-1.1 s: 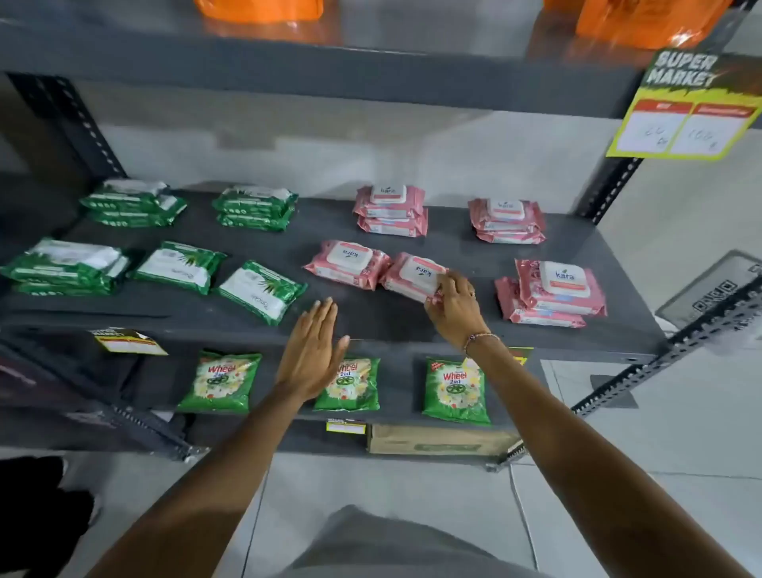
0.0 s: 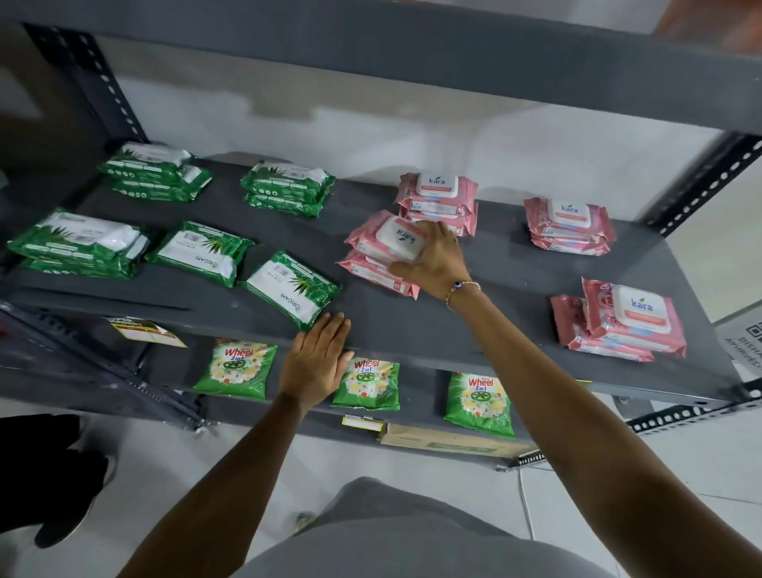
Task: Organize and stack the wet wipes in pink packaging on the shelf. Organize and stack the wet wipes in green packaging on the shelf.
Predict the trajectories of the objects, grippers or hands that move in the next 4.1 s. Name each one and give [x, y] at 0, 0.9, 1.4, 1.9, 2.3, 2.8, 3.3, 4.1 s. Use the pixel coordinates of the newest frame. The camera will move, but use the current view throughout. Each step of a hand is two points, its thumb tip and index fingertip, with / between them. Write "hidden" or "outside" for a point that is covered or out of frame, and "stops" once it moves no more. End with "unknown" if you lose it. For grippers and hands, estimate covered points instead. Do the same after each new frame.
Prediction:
pink wet wipes pack: [393, 240] [382, 243] [410, 256] [414, 262] [439, 279] [443, 281] [451, 283] [451, 283]
pink wet wipes pack: [376, 272] [409, 282] [417, 289] [418, 295] [437, 314] [437, 314] [453, 314] [453, 314]
left hand: [349, 342]/[341, 323] [389, 237]/[354, 253] [396, 238]/[356, 221] [393, 252]/[403, 275] [420, 265]/[423, 287] [425, 263]/[421, 293] [207, 290]/[210, 280] [149, 321]/[147, 296]
right hand: [389, 266]/[417, 226] [405, 244]/[412, 263] [419, 229]/[452, 238] [438, 256]/[441, 274] [465, 280]/[467, 299] [469, 279]/[472, 305] [344, 269]/[339, 264] [272, 300]/[306, 278]

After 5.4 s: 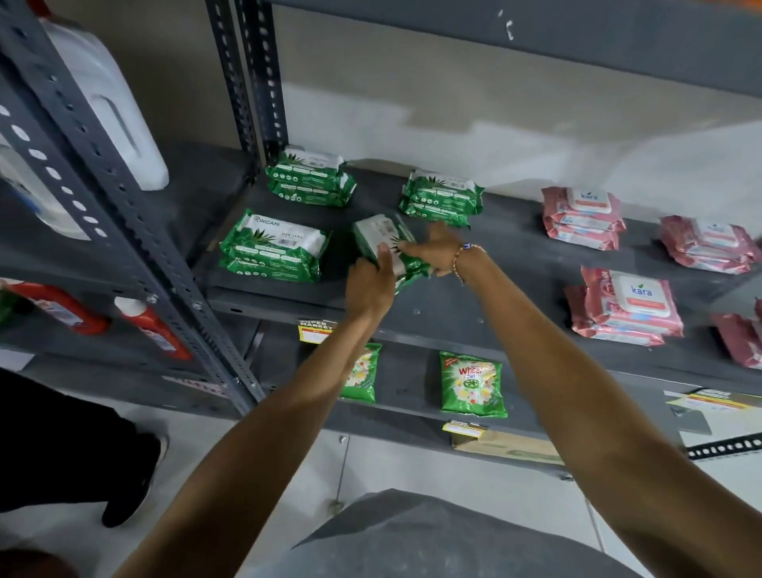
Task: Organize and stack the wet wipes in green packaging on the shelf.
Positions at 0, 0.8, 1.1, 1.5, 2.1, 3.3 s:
green wet wipes pack: [387, 242] [425, 261] [442, 263] [443, 265] [438, 266] [436, 270]
green wet wipes pack: [402, 274] [431, 293] [439, 295] [438, 297] stops
left hand: [383, 245]/[377, 266] [403, 257]/[384, 272] [418, 253]/[404, 264] [420, 259]/[413, 266] [415, 260]/[412, 268] [473, 249]/[448, 226]
right hand: [396, 246]/[428, 229] [444, 256]/[460, 272] [457, 263]/[471, 291] [461, 265]/[472, 290] [456, 268]/[467, 293] [626, 275]/[615, 280]

